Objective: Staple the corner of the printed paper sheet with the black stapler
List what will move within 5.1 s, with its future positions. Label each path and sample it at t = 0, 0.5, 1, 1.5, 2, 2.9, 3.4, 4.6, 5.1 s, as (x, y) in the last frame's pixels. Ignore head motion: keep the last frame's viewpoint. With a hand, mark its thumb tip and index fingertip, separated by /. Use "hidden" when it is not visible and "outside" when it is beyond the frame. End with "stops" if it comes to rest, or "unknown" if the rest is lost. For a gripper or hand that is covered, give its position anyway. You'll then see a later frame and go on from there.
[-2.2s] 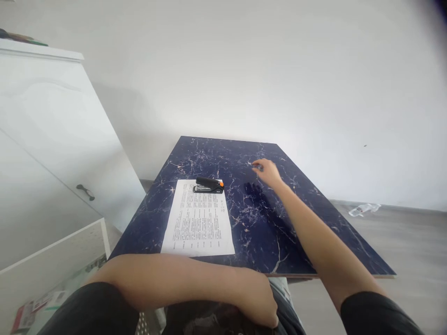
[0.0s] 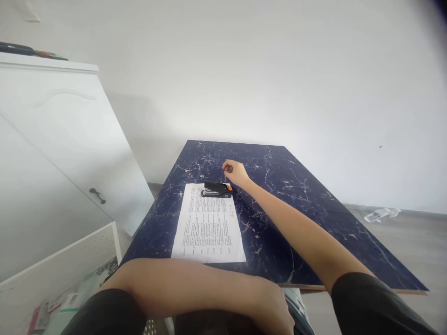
black stapler with orange button: (217, 190) (217, 190) (217, 190) (215, 189) (255, 190) (258, 189) (259, 190) (256, 184) (264, 179)
printed paper sheet: (208, 222) (208, 222) (208, 222) (208, 222) (252, 222) (258, 221) stops
right hand: (227, 174)/(224, 171) (245, 191)/(250, 196) (245, 191)/(251, 195) (218, 194)/(217, 184) (256, 195)/(251, 186) (273, 182)/(271, 189) (272, 179)/(272, 188) (265, 188)/(255, 185) (270, 182)/(265, 177)

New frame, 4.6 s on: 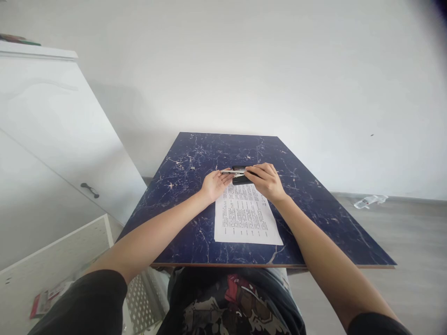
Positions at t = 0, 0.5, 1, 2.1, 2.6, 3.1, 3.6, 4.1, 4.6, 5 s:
black stapler with orange button: (244, 174) (252, 169) (256, 172) (249, 182) stops
small strip of metal staples: hidden (221, 177) (226, 174) hidden (238, 179) hidden hidden hidden (235, 175) (233, 172)
left hand: (221, 171)/(229, 170) (224, 173)/(227, 169) (229, 171)/(232, 170) (240, 180)/(244, 178) (239, 181)/(236, 181) (201, 161)/(202, 164) (194, 168)/(195, 164) (198, 166)/(200, 163) (235, 178)/(233, 174) (232, 174)/(231, 171)
right hand: (252, 177)/(242, 175) (257, 171)/(252, 167) (254, 176)/(255, 169) (244, 184)/(244, 170) (241, 186)/(239, 182) (272, 167)/(275, 167) (270, 168)/(274, 169) (270, 167)/(273, 168) (239, 174)/(236, 179) (239, 173)/(237, 168)

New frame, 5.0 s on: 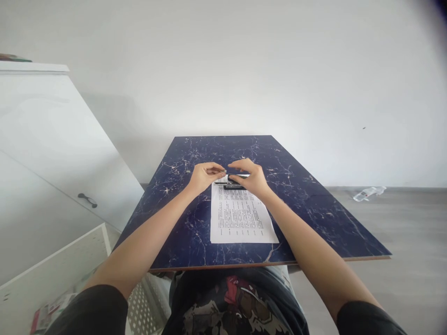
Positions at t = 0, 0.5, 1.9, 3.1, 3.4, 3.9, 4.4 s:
left hand: (225, 176)/(224, 172) (220, 174)/(219, 170) (221, 181)/(222, 182) (222, 182)/(222, 183) (222, 183)/(221, 183) (215, 185)/(218, 182) (227, 185)/(229, 179)
right hand: (232, 174)/(230, 169) (241, 173)/(236, 173) (241, 175)/(234, 177) (240, 176)/(233, 178) (240, 176)/(233, 178) (234, 185)/(232, 174) (235, 185)/(231, 177)

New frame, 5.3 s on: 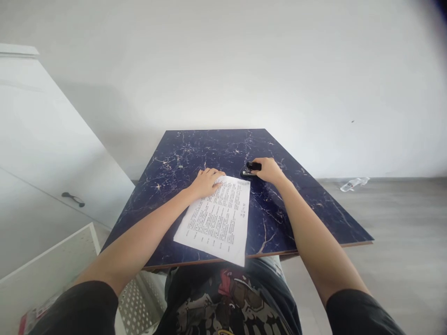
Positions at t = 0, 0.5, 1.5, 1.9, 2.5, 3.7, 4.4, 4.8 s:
black stapler with orange button: (253, 169) (254, 169) (246, 172) (245, 170) (240, 173) (241, 172) (252, 166) (226, 175)
printed paper sheet: (219, 216) (221, 208) (225, 214) (228, 213) (229, 214) (230, 215) (225, 213) (229, 206)
left hand: (220, 184)/(225, 176) (214, 178)/(219, 170) (226, 189)/(234, 184) (228, 190)/(239, 183) (228, 189)/(238, 183) (229, 189)/(238, 184) (221, 187)/(230, 182) (203, 165)/(208, 164)
right hand: (255, 172)/(252, 167) (252, 172)/(249, 168) (243, 175)/(238, 169) (241, 175)/(238, 169) (236, 162)/(234, 169) (236, 163)/(238, 171) (252, 166)/(250, 161) (227, 176)/(224, 169)

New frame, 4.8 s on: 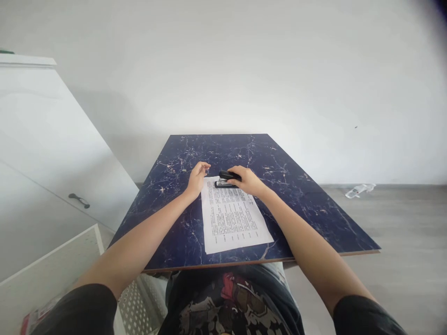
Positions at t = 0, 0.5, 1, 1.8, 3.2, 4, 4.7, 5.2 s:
small strip of metal staples: hidden hidden hidden hidden (202, 168) (225, 169) (215, 172) (209, 173)
left hand: (206, 169)/(211, 168) (210, 172)/(215, 173) (207, 170)/(211, 174) (211, 175)/(216, 176) (202, 162)/(199, 159) (225, 169)/(223, 165) (188, 171)/(189, 171) (209, 173)/(206, 169)
right hand: (230, 180)/(227, 173) (242, 168)/(237, 176) (242, 180)/(237, 182) (231, 187)/(230, 178) (231, 189)/(230, 183) (225, 173)/(225, 170) (263, 165)/(267, 163) (264, 166)/(268, 166)

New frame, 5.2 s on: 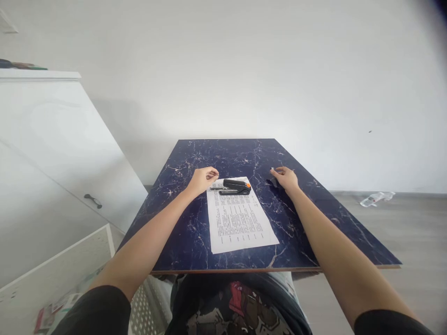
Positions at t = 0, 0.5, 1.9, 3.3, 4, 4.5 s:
small strip of metal staples: (217, 177) (222, 184) (220, 181) (220, 187) hidden hidden
left hand: (216, 177)/(214, 172) (220, 191)/(222, 183) (220, 185)/(222, 179) (221, 192)/(222, 188) (212, 192)/(216, 185) (224, 187)/(227, 183)
right hand: (272, 171)/(276, 171) (258, 172)/(258, 173) (242, 190)/(239, 183) (243, 190)/(241, 183) (246, 193)/(244, 184) (246, 194)/(244, 182)

